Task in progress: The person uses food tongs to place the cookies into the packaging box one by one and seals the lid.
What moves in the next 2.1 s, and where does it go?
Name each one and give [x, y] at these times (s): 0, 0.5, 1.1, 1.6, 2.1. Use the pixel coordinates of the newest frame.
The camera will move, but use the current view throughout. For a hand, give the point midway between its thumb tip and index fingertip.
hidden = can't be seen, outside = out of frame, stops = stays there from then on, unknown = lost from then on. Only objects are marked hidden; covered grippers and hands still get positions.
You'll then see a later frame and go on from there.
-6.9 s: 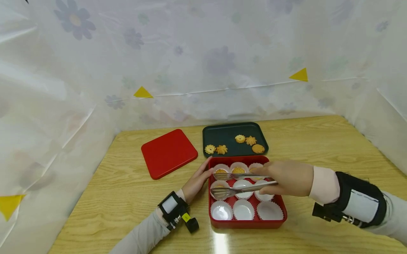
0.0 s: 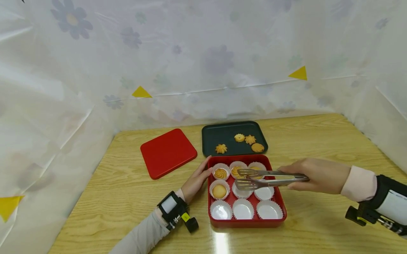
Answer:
metal food tongs: [271, 178] [268, 182] [263, 183] [264, 181] hidden
pale scalloped cookie: [244, 181] [242, 185] [239, 187] stops
right hand: [285, 181] [281, 186] [276, 187] [277, 185] unknown

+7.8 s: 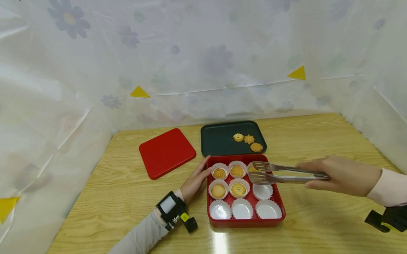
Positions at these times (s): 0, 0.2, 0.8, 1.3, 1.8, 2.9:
metal food tongs: [288, 174] [290, 178] [286, 181] [281, 183] [282, 182] hidden
golden star-shaped cookie: [258, 174] [260, 179] [262, 185] [259, 188] stops
right hand: [303, 179] [304, 182] [301, 185] [297, 187] [298, 185] unknown

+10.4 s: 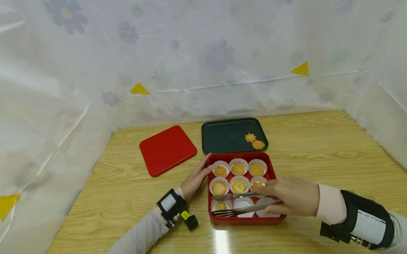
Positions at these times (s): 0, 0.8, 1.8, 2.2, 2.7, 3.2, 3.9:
metal food tongs: [247, 202] [247, 203] [251, 191] [257, 169] [268, 147] [274, 140] hidden
right hand: [260, 206] [260, 205] [266, 192] [270, 173] [278, 153] [284, 145] unknown

